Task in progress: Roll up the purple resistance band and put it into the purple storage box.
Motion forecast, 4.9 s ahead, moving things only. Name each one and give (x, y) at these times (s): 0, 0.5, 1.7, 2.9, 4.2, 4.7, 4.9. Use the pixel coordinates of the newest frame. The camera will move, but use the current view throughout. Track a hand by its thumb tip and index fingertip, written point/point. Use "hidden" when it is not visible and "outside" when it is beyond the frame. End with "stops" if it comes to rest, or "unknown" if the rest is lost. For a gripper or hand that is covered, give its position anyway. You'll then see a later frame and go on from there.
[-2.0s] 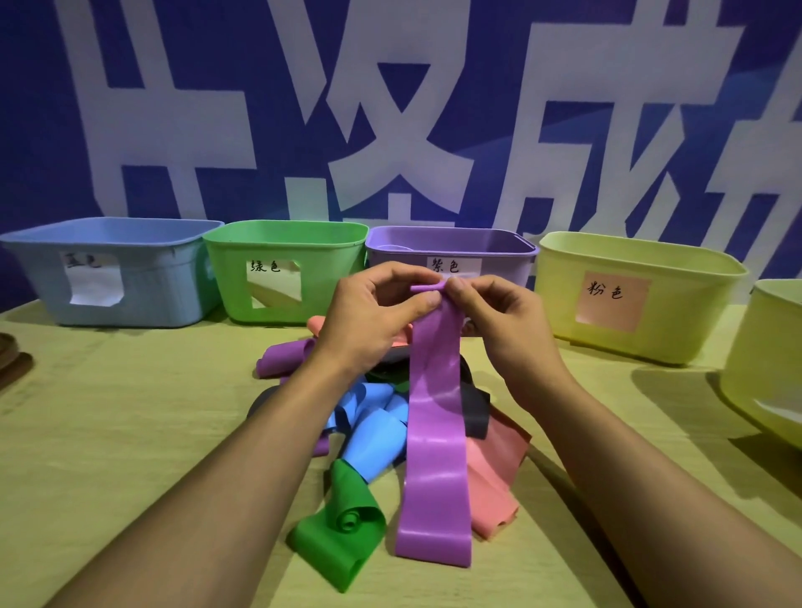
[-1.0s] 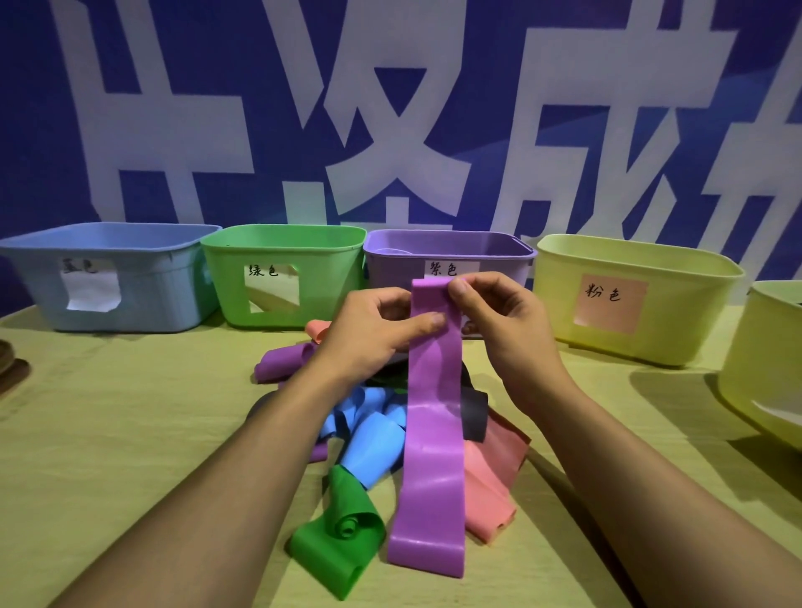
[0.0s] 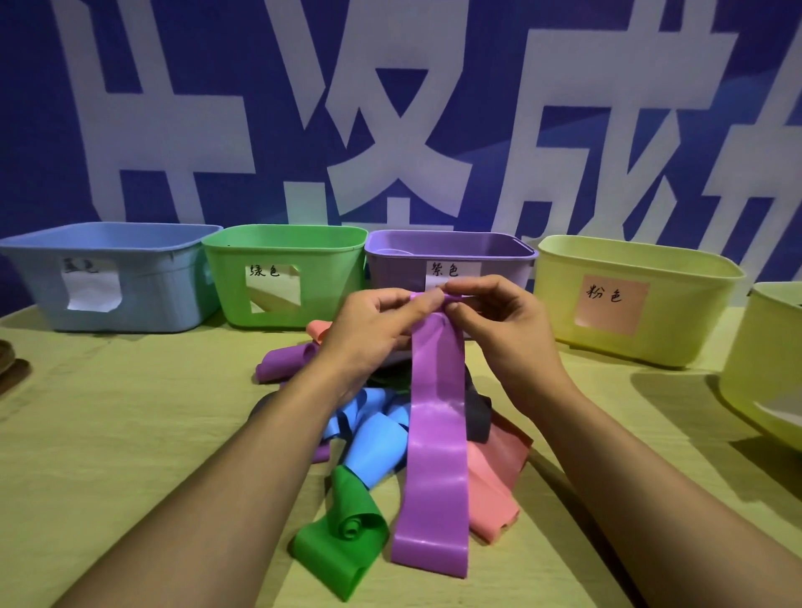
purple resistance band: (437, 432) (434, 430) (435, 421) (433, 406) (439, 394) (437, 388) (438, 387)
left hand: (439, 298)/(441, 302) (431, 293)/(436, 301) (428, 285)/(431, 310) (429, 309)/(426, 299) (430, 310)/(435, 323) (428, 324)/(433, 320) (429, 321)/(434, 323)
right hand: (451, 307)/(448, 288) (465, 288)/(449, 286) (441, 309)/(435, 298) (446, 305)/(431, 318) (449, 294)/(437, 322) (440, 313)/(434, 319) (439, 315)/(434, 315)

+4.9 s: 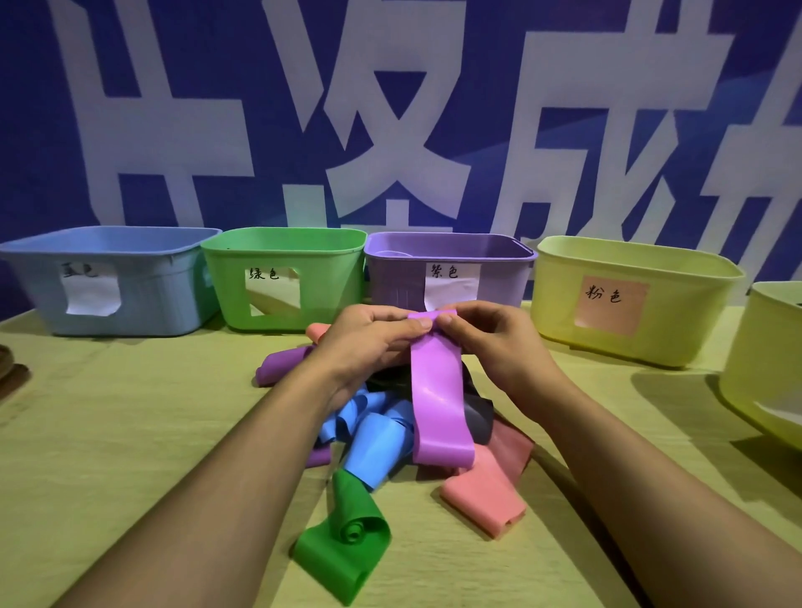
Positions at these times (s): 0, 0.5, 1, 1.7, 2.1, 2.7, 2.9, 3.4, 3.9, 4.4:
purple resistance band: (439, 389) (437, 387) (438, 376) (426, 361) (429, 356) (436, 349) (442, 340) (442, 336) (432, 330) (430, 330)
left hand: (430, 323)/(434, 325) (437, 310)/(432, 314) (438, 320)/(427, 309) (432, 298)/(430, 327) (434, 313)/(435, 316) (441, 318)/(439, 314) (438, 328)/(435, 324) (435, 328)/(435, 313) (429, 294)/(432, 311) (429, 292)/(432, 312)
right hand: (440, 317)/(434, 317) (454, 289)/(439, 332) (444, 297)/(436, 333) (437, 317)/(432, 313) (460, 282)/(437, 331) (456, 287)/(441, 320) (465, 283)/(451, 316) (454, 298)/(445, 297) (447, 309)/(437, 285) (441, 312)/(432, 287)

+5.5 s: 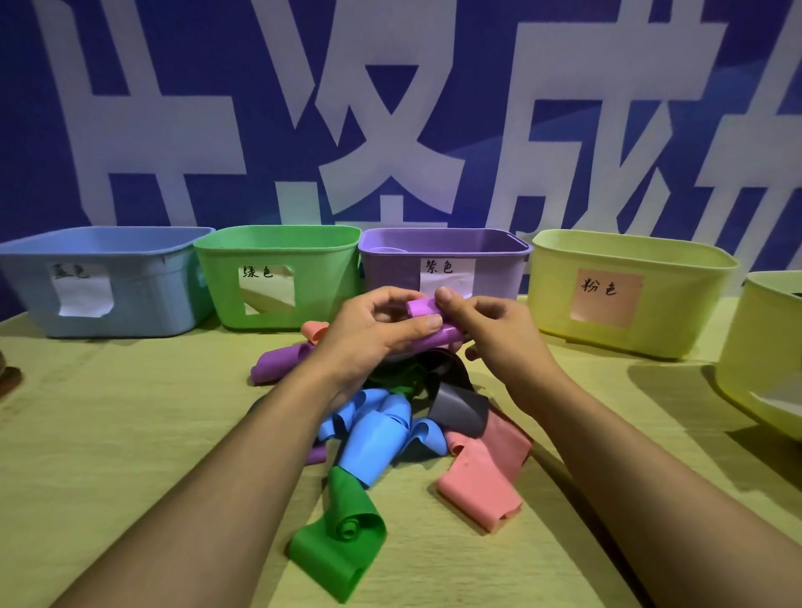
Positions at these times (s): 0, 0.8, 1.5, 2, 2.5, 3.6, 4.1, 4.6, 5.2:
purple resistance band: (429, 315) (422, 317) (422, 316) (421, 305) (421, 276) (426, 234) hidden hidden hidden
left hand: (440, 328)/(430, 305) (419, 288)/(427, 324) (432, 318)/(431, 315) (432, 307)/(420, 299) (431, 287)/(432, 280) (438, 231)/(420, 246) (434, 242)/(417, 245) (430, 258)/(426, 260) (442, 385)/(439, 345)
right hand: (444, 288)/(436, 321) (432, 308)/(425, 307) (436, 294)/(429, 322) (441, 295)/(430, 311) (440, 285)/(428, 283) (448, 300)/(455, 296) (450, 302)/(456, 300) (438, 319)/(447, 315) (452, 322)/(467, 361)

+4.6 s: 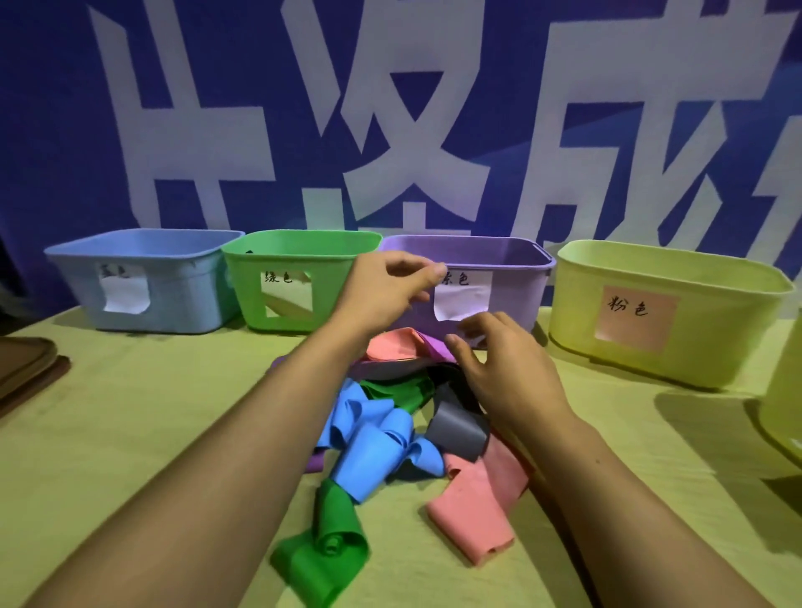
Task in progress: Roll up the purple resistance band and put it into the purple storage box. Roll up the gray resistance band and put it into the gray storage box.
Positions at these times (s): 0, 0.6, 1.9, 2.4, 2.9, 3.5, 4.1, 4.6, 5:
dark gray resistance band: (455, 409) (455, 409) (420, 317) (444, 333) (435, 320) (437, 248) (444, 353) (439, 384) (441, 409)
left hand: (441, 272)/(437, 273) (450, 400)/(451, 358) (413, 288)/(394, 316) (465, 347)/(472, 300) (447, 291)/(453, 294) (435, 89)/(443, 98) (433, 172)/(441, 179) (441, 240)/(445, 234) (449, 292)/(454, 282)
right hand: (447, 334)/(459, 329) (463, 337)/(477, 378) (421, 358)/(437, 342) (481, 300)/(492, 298) (454, 319)/(457, 296) (434, 329)/(435, 330) (447, 412)/(426, 412) (430, 433)/(436, 427) (489, 290)/(466, 314)

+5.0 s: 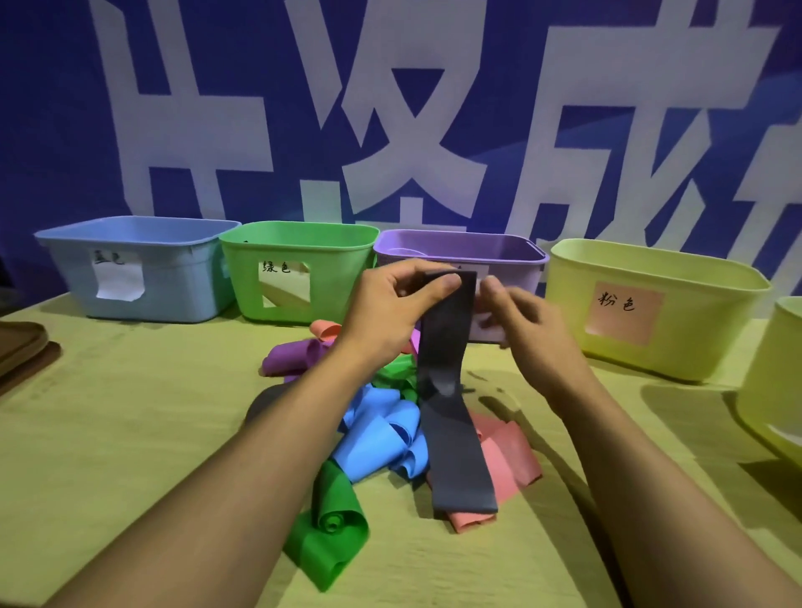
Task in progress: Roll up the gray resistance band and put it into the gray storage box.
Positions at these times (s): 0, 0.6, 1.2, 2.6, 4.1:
left hand: (449, 283)/(454, 272) (452, 310)/(451, 296) (449, 296)/(450, 301) (448, 311)/(452, 293) (450, 302)/(453, 309)
right hand: (489, 280)/(465, 304) (475, 292)/(460, 312) (465, 304)/(459, 304) (472, 290)/(458, 318) (462, 310)/(462, 294)

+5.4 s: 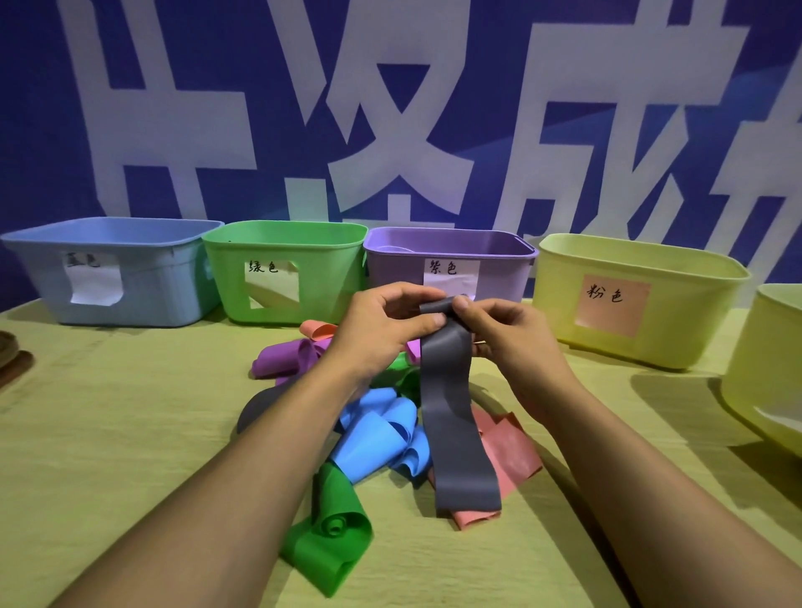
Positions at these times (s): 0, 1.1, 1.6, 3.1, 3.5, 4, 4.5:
dark gray resistance band: (449, 405) (456, 396) (446, 391) (444, 368) (447, 367) stops
left hand: (442, 323)/(444, 296) (431, 294)/(430, 300) (438, 321)/(432, 302) (441, 320)/(448, 318) (446, 310)/(447, 301) (443, 315)/(440, 292) (446, 320)/(443, 292)
right hand: (460, 299)/(447, 315) (444, 319)/(439, 333) (454, 302)/(440, 319) (461, 309)/(451, 287) (462, 312)/(452, 284) (474, 287)/(452, 289) (461, 296)/(447, 318)

